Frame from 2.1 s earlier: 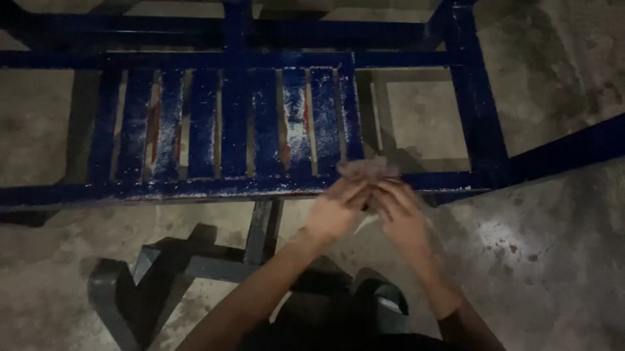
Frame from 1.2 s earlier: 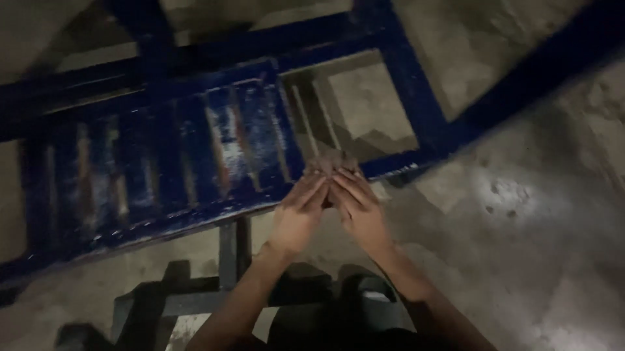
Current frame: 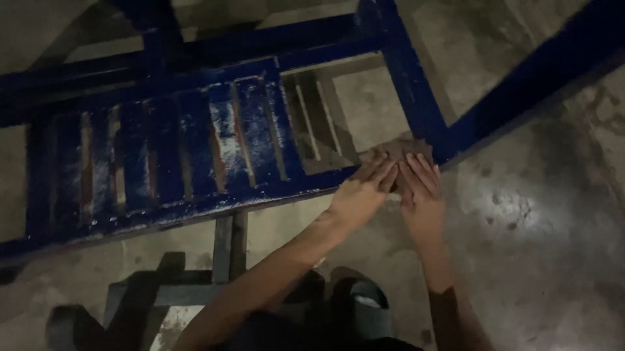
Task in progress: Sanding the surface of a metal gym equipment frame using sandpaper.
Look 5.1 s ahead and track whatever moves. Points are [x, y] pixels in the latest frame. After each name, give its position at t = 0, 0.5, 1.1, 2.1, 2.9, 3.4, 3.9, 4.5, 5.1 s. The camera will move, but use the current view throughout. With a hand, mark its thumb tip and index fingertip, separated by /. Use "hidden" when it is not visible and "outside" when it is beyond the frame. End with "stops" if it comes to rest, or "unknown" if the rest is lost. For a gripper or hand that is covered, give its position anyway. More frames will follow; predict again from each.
brown sanding cloth: [398, 156] [310, 169] [209, 181] [198, 192] [196, 193] [182, 233] outside [233, 347] outside
dark gray forked metal frame: [225, 294] [225, 294] [225, 294] [225, 294] [225, 294] [225, 294] [225, 294] [228, 296] [234, 284]
left hand: [374, 186]/[391, 165] [281, 208]/[295, 186] [186, 220]/[189, 201] [202, 228]/[197, 205] [197, 226]/[194, 197] [171, 267]/[175, 243] outside/[168, 350] [203, 330]/[202, 306] [200, 302]/[205, 280]
right hand: [410, 182]/[403, 163] [306, 197]/[298, 182] [218, 225]/[197, 200] [214, 227]/[199, 203] [224, 221]/[205, 197] [212, 252]/[199, 229] [209, 342]/[204, 323] [229, 331]/[224, 312] [242, 313]/[233, 286]

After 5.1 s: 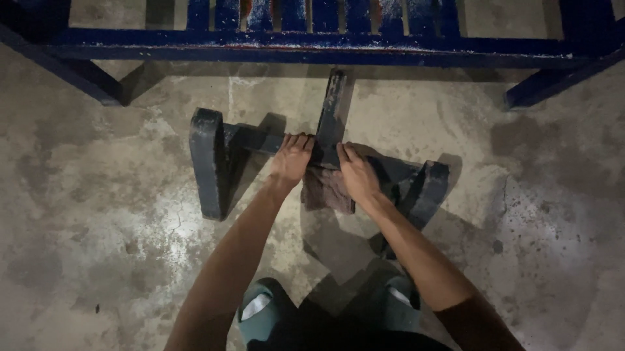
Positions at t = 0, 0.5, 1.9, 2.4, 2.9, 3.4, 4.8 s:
brown sanding cloth: [327, 191] [327, 191] [327, 191] [327, 191] [331, 205] [333, 202] [337, 134]
dark gray forked metal frame: [326, 156] [327, 168] [336, 136] stops
left hand: [303, 156]/[310, 137] [304, 177]/[310, 152] [315, 151]/[319, 123] [312, 156]/[317, 128] [321, 205]/[323, 181] [322, 205]/[322, 189] [330, 172]/[330, 140]
right hand: [345, 170]/[342, 143] [338, 186]/[341, 160] [353, 154]/[355, 127] [352, 155]/[355, 126] [339, 208]/[342, 184] [338, 209]/[343, 195] [336, 173]/[340, 139]

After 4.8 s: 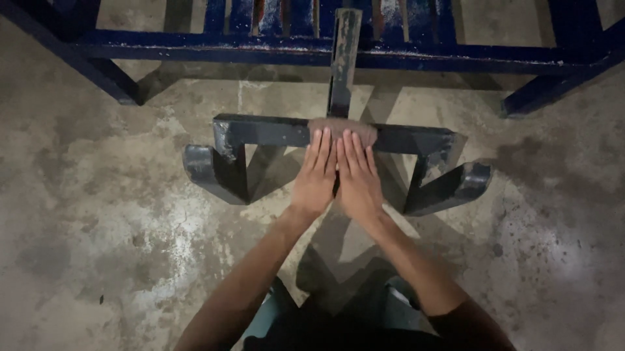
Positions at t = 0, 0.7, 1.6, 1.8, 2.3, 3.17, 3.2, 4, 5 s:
brown sanding cloth: [341, 135] [342, 95] [346, 68] [347, 50] [348, 31] [344, 57] [344, 51] [337, 135] [308, 135]
left hand: [334, 171]/[334, 140] [332, 137]/[335, 103] [332, 114]/[339, 77] [335, 97]/[341, 59] [336, 85]/[343, 44] [332, 105]/[338, 68] [332, 99]/[338, 63] [329, 179]/[332, 148] [311, 175]/[300, 142]
right hand: [339, 171]/[343, 139] [342, 138]/[344, 104] [343, 111]/[347, 77] [345, 95]/[348, 57] [347, 79]/[352, 39] [344, 99]/[343, 65] [343, 93]/[343, 58] [341, 183]/[338, 147] [313, 171]/[304, 143]

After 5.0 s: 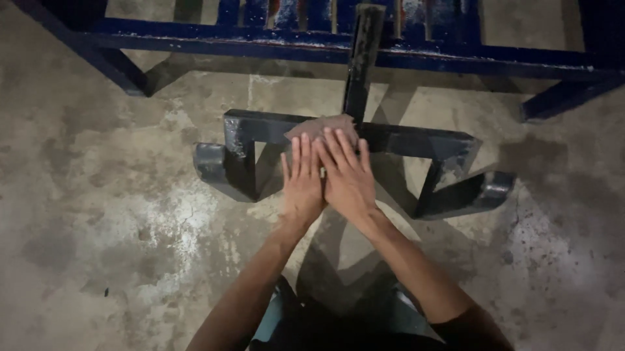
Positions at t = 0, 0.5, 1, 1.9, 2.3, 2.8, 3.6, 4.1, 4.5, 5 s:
brown sanding cloth: [323, 134] [315, 134] [326, 140] [282, 136] [247, 125] [245, 120] [242, 121] [251, 120] [218, 151] [202, 147]
left hand: [323, 174]/[313, 140] [312, 180]/[307, 143] [321, 186]/[321, 146] [293, 183]/[272, 146] [260, 173]/[248, 143] [230, 172]/[220, 142] [227, 164]/[222, 137] [224, 161]/[217, 135] [204, 166]/[189, 135] [195, 179]/[185, 153]
right hand: [325, 171]/[318, 142] [320, 175]/[312, 142] [325, 180]/[329, 144] [298, 170]/[279, 146] [259, 153]/[239, 126] [255, 150]/[232, 131] [252, 145]/[221, 127] [272, 144]/[248, 126] [242, 172]/[243, 147] [215, 185]/[208, 169]

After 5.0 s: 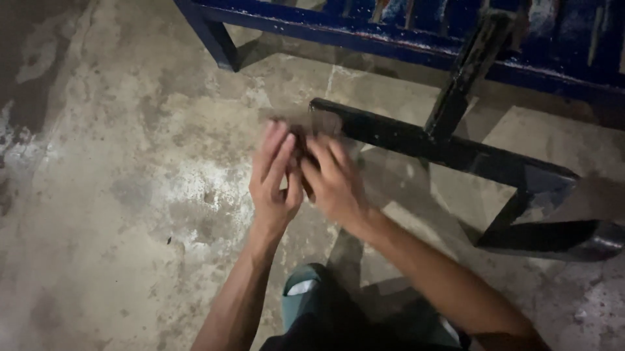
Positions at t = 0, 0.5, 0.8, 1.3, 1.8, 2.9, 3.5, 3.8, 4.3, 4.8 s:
brown sanding cloth: [301, 132] [305, 163] [303, 155] [305, 170] [304, 179] [319, 178] [326, 166] [326, 164] [330, 154] [335, 154]
left hand: [287, 160]/[288, 135] [294, 183]/[295, 169] [300, 180]/[288, 163] [297, 188]/[290, 178] [303, 190]/[294, 186] [317, 195]/[312, 187] [334, 199]/[327, 179] [335, 195]/[336, 182] [344, 197]/[332, 173] [339, 189]/[335, 168]
right hand: [302, 170]/[301, 153] [311, 195]/[303, 177] [312, 184]/[301, 168] [315, 196]/[305, 181] [316, 204]/[307, 187] [319, 206]/[331, 174] [329, 188]/[338, 158] [335, 179]/[334, 166] [338, 163]/[330, 154] [335, 172]/[333, 155]

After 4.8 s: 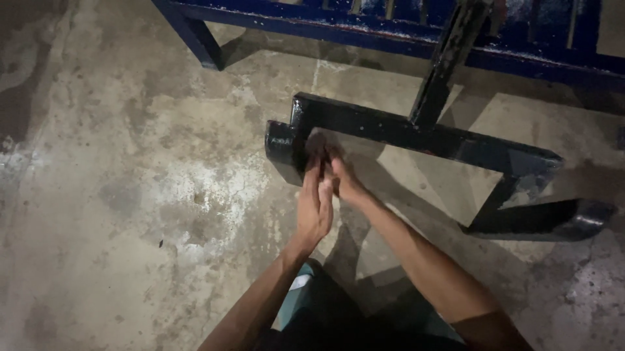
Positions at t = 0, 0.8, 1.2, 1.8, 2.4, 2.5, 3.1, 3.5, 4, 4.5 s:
brown sanding cloth: [319, 146] [339, 151] [346, 148] [383, 154] [403, 160] [381, 154] [466, 171] [486, 143] [527, 152] [558, 151]
left hand: [322, 180]/[318, 159] [320, 164]/[324, 161] [336, 146]/[344, 140] [375, 160]/[374, 149] [390, 168]/[380, 155] [372, 163]/[364, 145] [441, 187]/[430, 151] [449, 190]/[467, 157] [460, 180]/[496, 152] [479, 177]/[518, 158]
right hand: [322, 165]/[320, 148] [355, 149]/[343, 138] [369, 145]/[356, 138] [401, 159]/[395, 148] [424, 160]/[415, 153] [405, 156]/[395, 153] [486, 180]/[498, 179] [457, 184]/[478, 158] [478, 177]/[514, 155] [495, 169]/[548, 155]

